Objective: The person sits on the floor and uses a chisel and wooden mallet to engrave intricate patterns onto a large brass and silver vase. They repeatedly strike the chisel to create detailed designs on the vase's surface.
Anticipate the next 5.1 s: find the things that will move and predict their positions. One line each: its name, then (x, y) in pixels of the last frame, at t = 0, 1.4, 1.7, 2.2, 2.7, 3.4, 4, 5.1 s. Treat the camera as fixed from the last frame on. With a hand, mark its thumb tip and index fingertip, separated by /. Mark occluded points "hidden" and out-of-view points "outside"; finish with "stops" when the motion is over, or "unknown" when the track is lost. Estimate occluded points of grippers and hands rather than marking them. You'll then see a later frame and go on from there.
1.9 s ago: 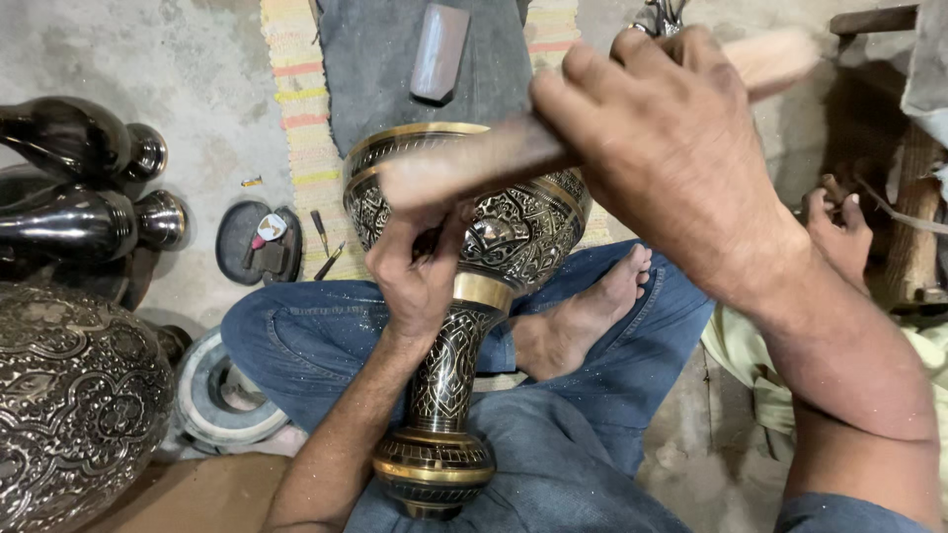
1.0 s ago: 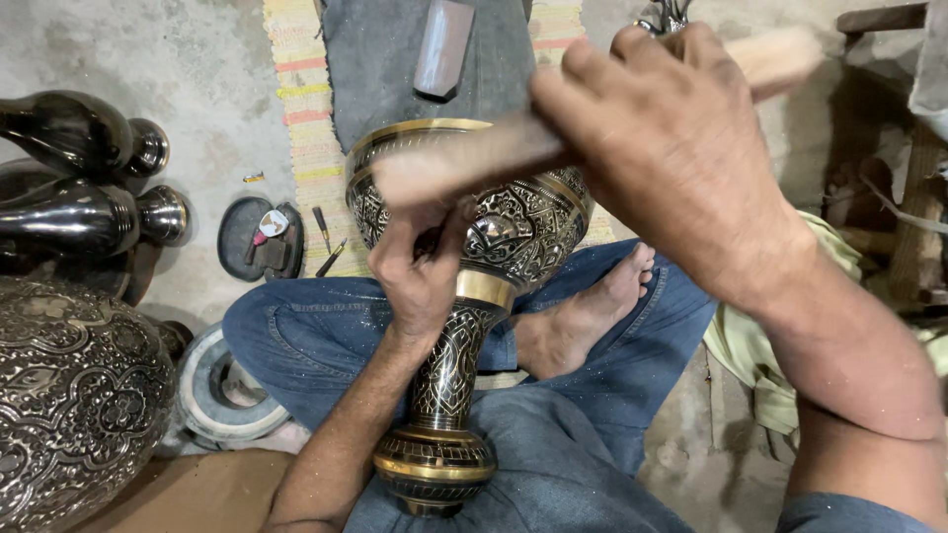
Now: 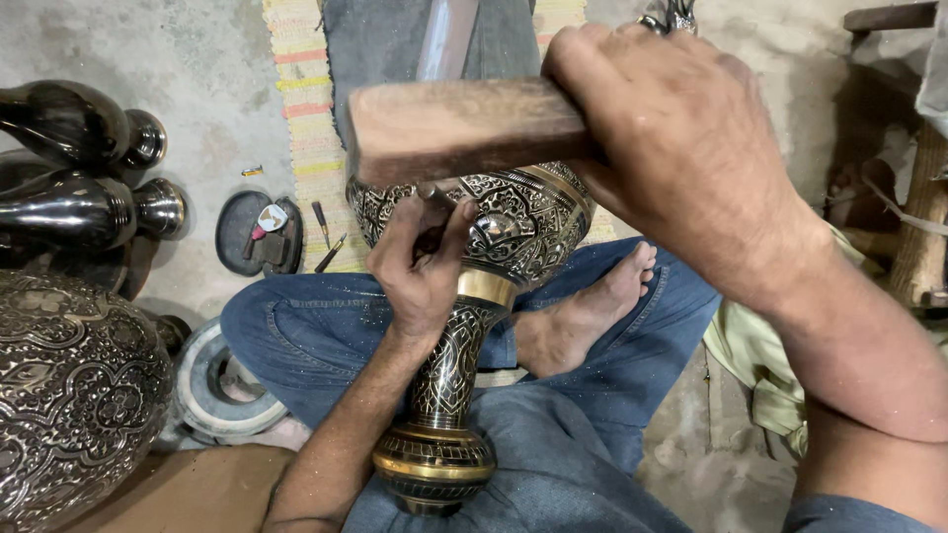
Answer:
engraved black and brass vase: (474, 277) (460, 297) (470, 279) (470, 292) (459, 299) (472, 310) (469, 304) (467, 294)
wooden mallet stick: (555, 121) (566, 431) (566, 431) (566, 431) (566, 431) (589, 464) (568, 472) (549, 425)
small metal chisel: (436, 204) (314, 240) (351, 185) (320, 140) (304, 182) (350, 389) (392, 382) (417, 185)
left hand: (464, 208)/(447, 215) (329, 241)/(335, 228) (359, 186)/(371, 188) (328, 153)/(328, 154) (323, 186)/(308, 179) (375, 389)/(375, 374) (415, 392)/(414, 374) (433, 213)/(432, 181)
right hand: (558, 143)/(571, 85) (587, 216)/(617, 176) (575, 149)/(567, 167) (622, 201)/(600, 218) (601, 274)/(620, 260) (474, 410)/(442, 395) (480, 396)/(459, 397) (536, 440)/(552, 385)

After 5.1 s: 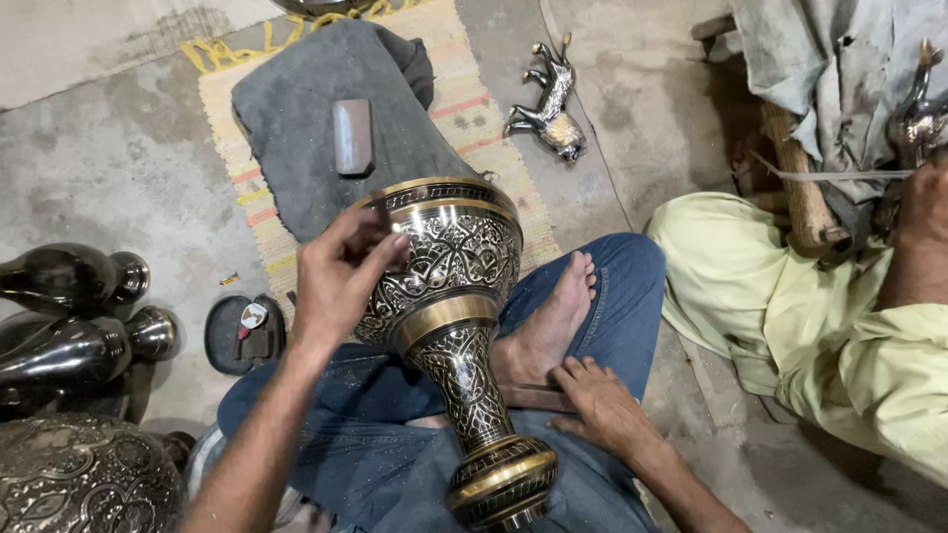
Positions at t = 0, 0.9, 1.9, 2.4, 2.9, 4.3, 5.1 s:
wooden mallet stick: (551, 400) (547, 230) (564, 209) (564, 206) (567, 203) (590, 178) (559, 192)
small metal chisel: (379, 222) (472, 215) (481, 215) (479, 216) (477, 211) stops
left hand: (397, 239)/(391, 217) (472, 239)/(475, 205) (471, 244)/(479, 213) (469, 245)/(474, 214) (470, 240)/(476, 208) (465, 242)/(468, 209) (465, 235)/(468, 205)
right hand: (552, 428)/(552, 376) (528, 251)/(549, 228) (566, 233)/(576, 213) (574, 223)/(578, 205) (576, 226)/(586, 201) (565, 205)/(587, 185) (577, 224)/(575, 208)

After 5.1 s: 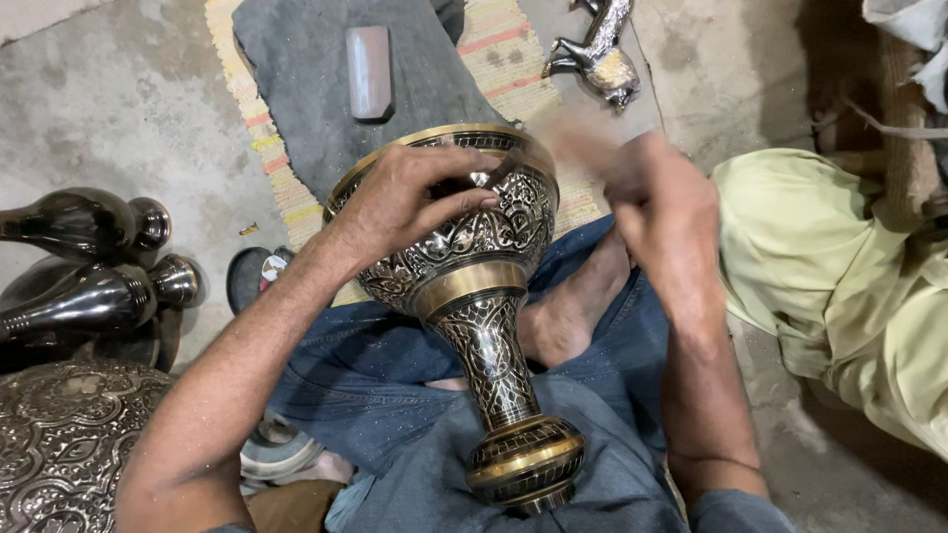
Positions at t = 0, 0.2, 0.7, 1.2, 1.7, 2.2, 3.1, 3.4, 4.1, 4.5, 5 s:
wooden mallet stick: (610, 163) (623, 151) (676, 129) (628, 145) (630, 151) (642, 136) (616, 144) (597, 173) (596, 170) (622, 138) (593, 165)
right hand: (624, 194)/(624, 175) (601, 192)/(610, 171) (615, 166)/(635, 165) (605, 190)/(619, 163) (608, 168)/(629, 162) (611, 172)/(637, 152) (606, 183)/(612, 160) (608, 199)/(617, 159) (609, 196)/(621, 161) (601, 178)/(627, 154) (610, 195)/(624, 165)

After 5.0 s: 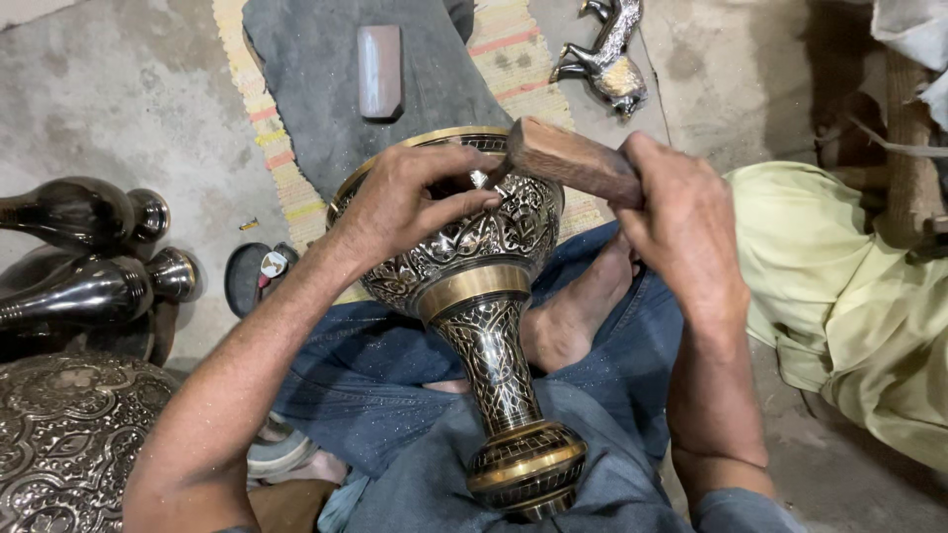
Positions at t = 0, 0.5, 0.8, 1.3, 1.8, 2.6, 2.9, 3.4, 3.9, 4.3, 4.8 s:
wooden mallet stick: (604, 170) (604, 172) (612, 156) (637, 140) (636, 141) (622, 132) (601, 152) (595, 146) (664, 92) (605, 125) (619, 103)
small metal chisel: (499, 172) (498, 174) (503, 162) (501, 165) (501, 162) (498, 158) (497, 165) (493, 161) (491, 156) (487, 160) (483, 159)
left hand: (492, 202)/(497, 162) (494, 203)/(495, 162) (493, 200)/(495, 160) (490, 203)/(494, 160) (491, 198)/(494, 158) (491, 199)/(489, 161) (487, 198)/(487, 160) (487, 196)/(483, 159) (484, 194)/(480, 156) (485, 198)/(477, 158) (481, 195)/(472, 157)
right hand: (620, 201)/(636, 171) (618, 198)/(630, 159) (621, 195)/(631, 151) (612, 173)/(640, 152) (610, 168)/(641, 150) (605, 176)/(616, 141) (618, 180)/(627, 155) (609, 173)/(618, 138) (611, 122)/(641, 89) (612, 154)/(623, 121) (608, 132)/(626, 88)

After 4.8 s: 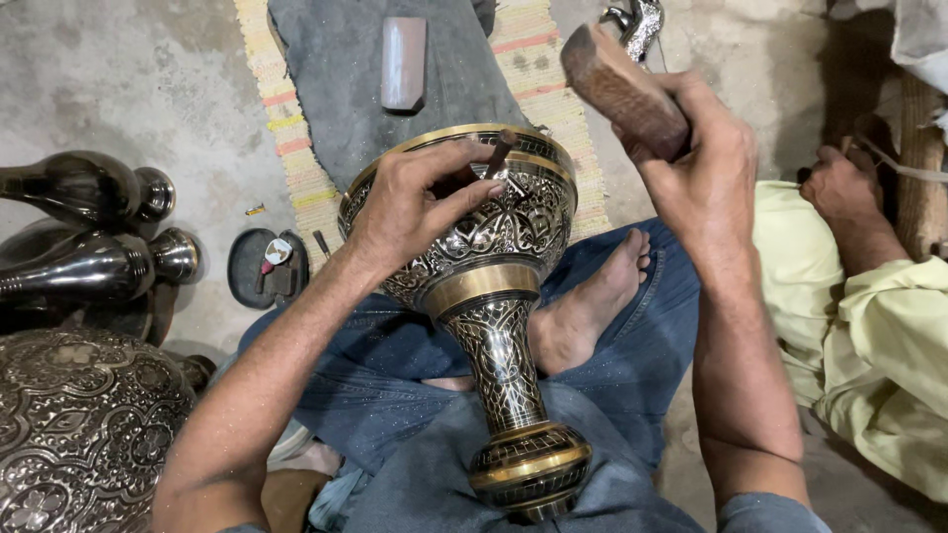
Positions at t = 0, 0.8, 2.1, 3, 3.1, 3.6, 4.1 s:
wooden mallet stick: (640, 107) (623, 108) (644, 79) (616, 90) (599, 125) (599, 121) (591, 104)
small metal chisel: (499, 155) (498, 154) (493, 148) (489, 146) (487, 155) (481, 155) (478, 148)
left hand: (495, 191)/(488, 153) (496, 194)/(489, 156) (490, 185)/(486, 150) (487, 185)/(481, 149) (488, 183)/(481, 147) (484, 186)/(475, 149) (482, 182)/(472, 141)
right hand: (627, 135)/(648, 92) (625, 156)/(649, 111) (606, 129)/(630, 63) (606, 141)/(631, 112) (607, 143)/(618, 114) (621, 141)/(627, 102) (609, 126)/(618, 85)

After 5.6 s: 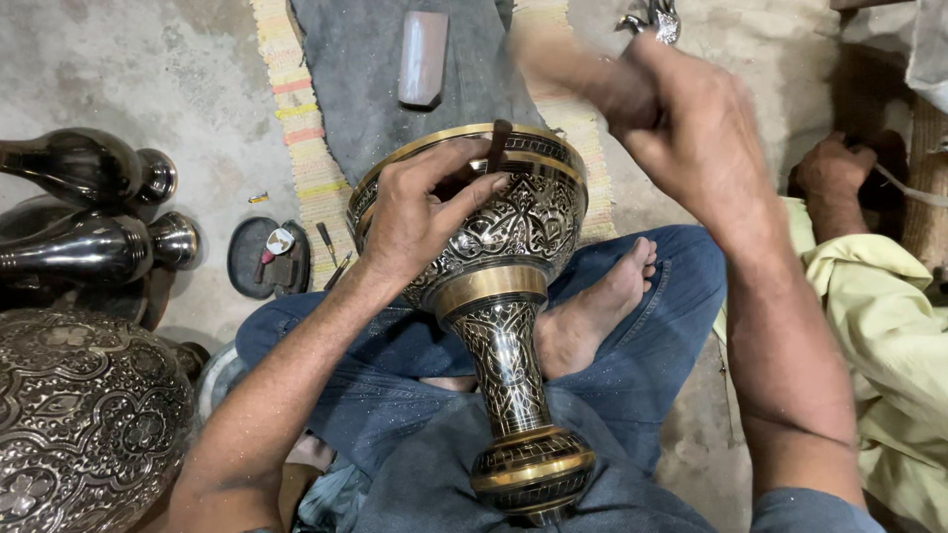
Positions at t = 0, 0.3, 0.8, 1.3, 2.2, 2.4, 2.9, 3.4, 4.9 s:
wooden mallet stick: (615, 89) (608, 96) (598, 103) (601, 111) (605, 109) (600, 76) (605, 107) (602, 92) (601, 139)
small metal chisel: (498, 147) (497, 145) (494, 142) (490, 158) (487, 159) (486, 144) (484, 158) (482, 149) (327, 232)
left hand: (498, 185)/(489, 150) (501, 186)/(486, 148) (496, 183)/(484, 146) (494, 186)/(480, 148) (493, 185)/(476, 148) (491, 178)/(477, 143) (493, 184)/(474, 147) (489, 181)/(471, 147) (338, 235)/(342, 233)
right hand: (635, 121)/(642, 71) (619, 140)/(620, 89) (614, 135)/(617, 91) (621, 133)/(620, 83) (615, 126)/(621, 83) (614, 115)/(625, 72) (621, 125)/(620, 80) (619, 112)/(625, 76) (557, 163)/(573, 139)

